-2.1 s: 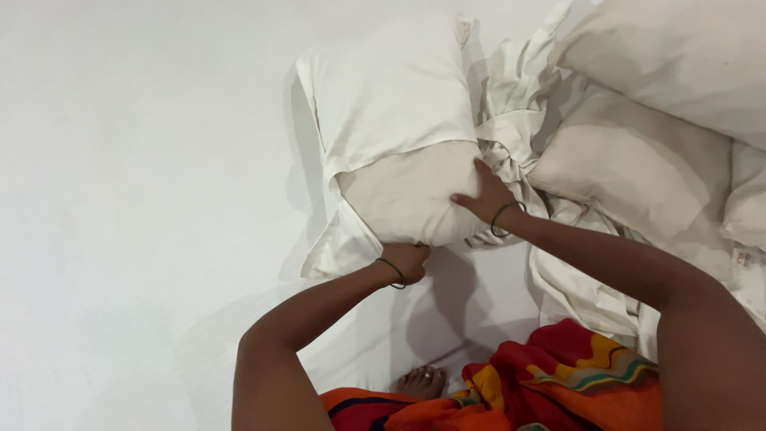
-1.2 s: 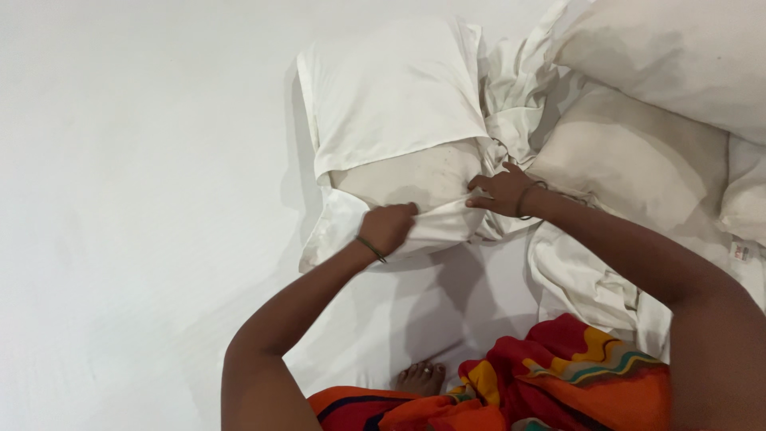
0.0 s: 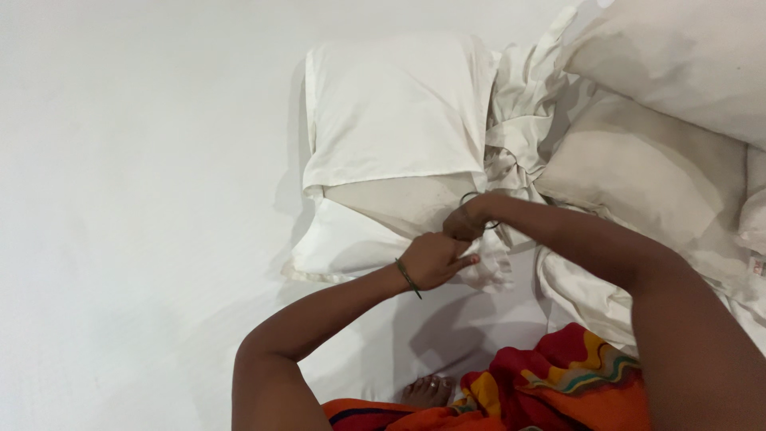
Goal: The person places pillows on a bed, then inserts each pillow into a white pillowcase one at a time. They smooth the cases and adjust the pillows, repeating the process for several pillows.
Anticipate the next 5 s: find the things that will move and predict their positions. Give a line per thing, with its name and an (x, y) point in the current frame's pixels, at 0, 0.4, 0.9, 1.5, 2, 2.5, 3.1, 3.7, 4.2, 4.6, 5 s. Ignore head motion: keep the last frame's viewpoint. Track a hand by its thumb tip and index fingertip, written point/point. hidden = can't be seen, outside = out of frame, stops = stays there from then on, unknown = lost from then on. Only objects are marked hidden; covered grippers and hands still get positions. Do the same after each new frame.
pillow in white pillowcase: (399, 156) (410, 159) (414, 163) (343, 184) (94, 337) (178, 277) stops
white pillowcase: (519, 126) (519, 126) (519, 126) (519, 126) (519, 126) (519, 126) (519, 126) (489, 138) (491, 138) (456, 151) (439, 133)
left hand: (476, 259)/(455, 260) (425, 209)/(416, 204) (343, 172)/(308, 188) (313, 207)/(297, 181) (179, 375)/(179, 357) (323, 314)/(293, 290) (427, 252)/(422, 231) (439, 267)/(448, 240) (440, 233)/(432, 204) (441, 169)/(439, 176) (379, 105)/(407, 117)
right hand: (448, 242)/(452, 241) (451, 221)/(455, 221) (462, 175)/(494, 155) (409, 200)/(413, 207) (260, 268)/(255, 285) (299, 296)/(299, 298) (408, 217)/(410, 236) (484, 185)/(489, 176) (474, 142)/(475, 143) (462, 113)/(452, 111) (453, 132)/(447, 137)

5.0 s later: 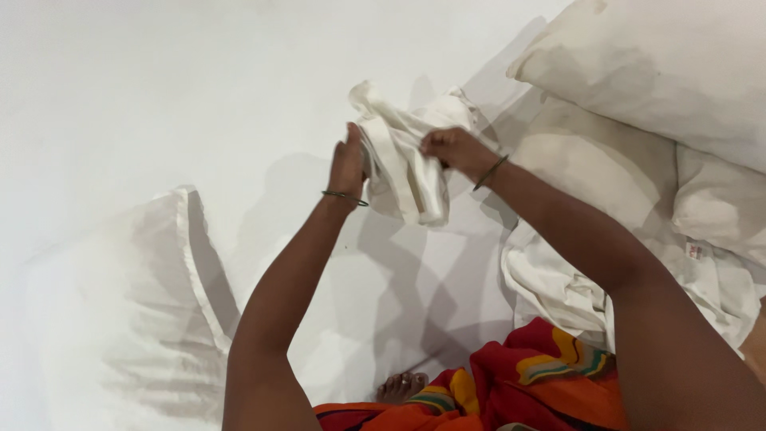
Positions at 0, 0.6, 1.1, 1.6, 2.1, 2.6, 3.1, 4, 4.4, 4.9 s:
white pillowcase: (405, 150) (382, 129) (424, 104) (418, 121) (396, 131) (358, 122) (337, 127) (341, 111) (349, 110) (385, 107)
left hand: (349, 122)/(378, 133) (313, 89)/(351, 83) (362, 130)/(346, 113) (402, 142)/(394, 113) (313, 115)/(313, 104) (297, 86)/(293, 60) (303, 79)/(317, 55) (315, 99)/(326, 79) (312, 108)/(324, 88) (247, 71)/(268, 66)
right hand: (424, 146)/(419, 151) (419, 143)/(437, 162) (503, 47)/(490, 45) (446, 80)/(432, 58) (428, 100)/(450, 115) (405, 160)/(413, 135) (400, 182)/(388, 140) (390, 209)/(402, 175) (393, 188)/(392, 169) (483, 60)/(479, 40)

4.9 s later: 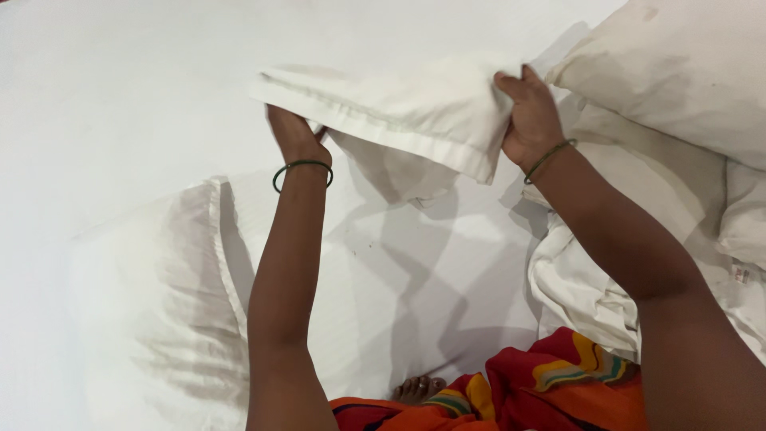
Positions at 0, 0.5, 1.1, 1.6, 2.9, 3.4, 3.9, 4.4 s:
white pillowcase: (401, 120) (431, 121) (400, 254) (414, 269) (433, 157) (396, 176) stops
cream pillow: (676, 72) (676, 72) (676, 72) (676, 72) (676, 72) (676, 72) outside outside
left hand: (271, 87)/(290, 81) (381, 159)/(380, 151) (389, 241)/(382, 217) (423, 308)/(399, 310) (378, 118)/(342, 81) (469, 203)/(468, 171) (564, 148)/(570, 121) (607, 145)/(601, 155)
right hand: (497, 76)/(493, 56) (499, 110)/(496, 84) (462, 208)/(465, 203) (450, 193)/(447, 197) (511, 78)/(513, 55) (471, 192)/(468, 171) (576, 135)/(596, 93) (653, 113)/(654, 113)

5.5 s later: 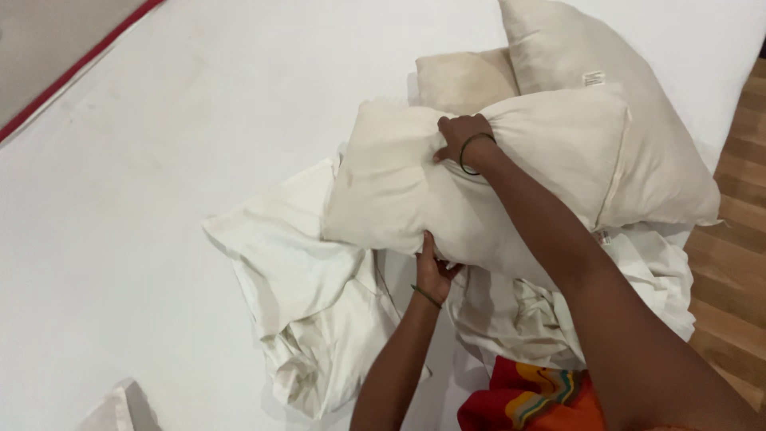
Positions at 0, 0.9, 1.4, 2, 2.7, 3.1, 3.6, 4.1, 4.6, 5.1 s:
white pillowcase: (305, 281) (305, 281) (305, 281) (305, 281) (303, 225) (304, 240) (280, 229) (289, 244) (285, 219) (291, 231)
cream pillow: (473, 180) (361, 292) (353, 291) (347, 295) (367, 379) (362, 421) (342, 359) (353, 342) (352, 336) (362, 347)
left hand: (425, 228)/(433, 231) (362, 302)/(320, 298) (395, 284)/(359, 270) (394, 294)/(383, 280) (285, 290)/(290, 269) (259, 292)/(280, 255) (246, 304)/(265, 268) (278, 296)/(285, 266) (259, 275)/(232, 259) (258, 256)/(255, 245)
right hand: (435, 161)/(449, 134) (396, 230)/(411, 171) (375, 268)/(381, 222) (385, 253)/(399, 215) (435, 326)/(420, 295) (430, 376)/(405, 348) (393, 293)/(397, 253) (384, 262)/(393, 240) (398, 246)/(400, 229) (416, 259)/(408, 245)

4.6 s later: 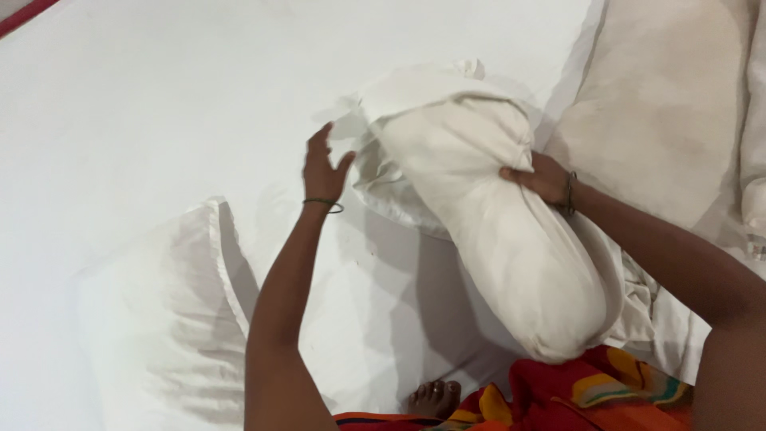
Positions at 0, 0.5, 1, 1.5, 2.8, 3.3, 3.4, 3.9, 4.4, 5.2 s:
white pillowcase: (401, 102) (402, 117) (391, 126) (408, 125) (425, 135) (364, 178) (363, 182) (414, 129) (443, 73) (436, 108)
cream pillow: (497, 215) (502, 232) (509, 230) (514, 226) (504, 238) (517, 235) (522, 235) (543, 213) (470, 222) (524, 229)
left hand: (350, 155)/(329, 130) (355, 136)/(355, 123) (385, 174)/(390, 166) (379, 188)/(379, 177) (441, 198)/(447, 171) (442, 145)/(427, 115) (422, 127)/(420, 111) (539, 211)/(545, 206) (421, 154)/(402, 134) (455, 208)/(448, 200)
right hand: (501, 171)/(503, 158) (514, 190)/(506, 176) (499, 181)/(509, 170) (499, 187)/(506, 163) (484, 165)/(492, 150) (441, 223)/(435, 211) (441, 226)/(432, 216) (460, 210)/(456, 202) (462, 156)/(463, 143) (456, 159)/(460, 136)

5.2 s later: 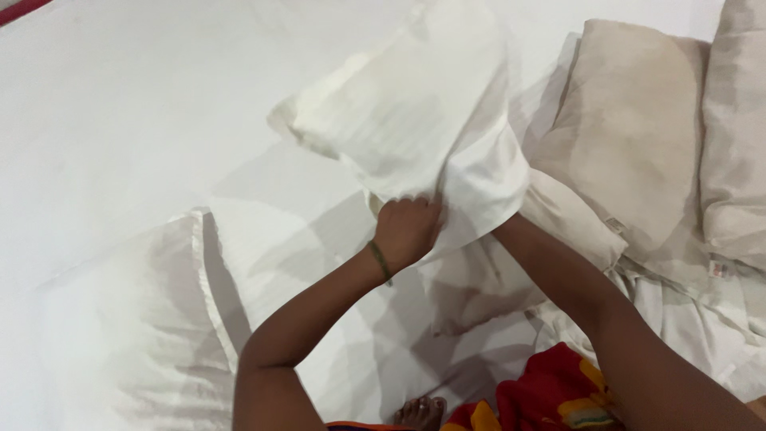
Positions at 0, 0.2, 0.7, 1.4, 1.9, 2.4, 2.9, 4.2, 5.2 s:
white pillowcase: (419, 132) (385, 138) (358, 163) (406, 138) (396, 134) (383, 94) (387, 94) (397, 150) (382, 136)
cream pillow: (509, 245) (529, 227) (513, 220) (430, 213) (416, 205) (392, 156) (410, 150) (423, 219) (393, 209)
left hand: (440, 224)/(432, 217) (470, 174)/(472, 139) (441, 149)/(441, 150) (433, 229)/(418, 194) (344, 219)/(347, 228) (395, 223)/(390, 195) (387, 245)/(387, 239) (389, 275)/(382, 267) (433, 292)/(435, 269)
right hand: (441, 180)/(444, 159) (416, 204)/(417, 182) (410, 245)/(407, 218) (424, 199)/(434, 169) (434, 246)/(401, 220) (417, 175)/(386, 135) (431, 145)/(405, 109) (417, 284)/(391, 270) (421, 228)/(401, 212)

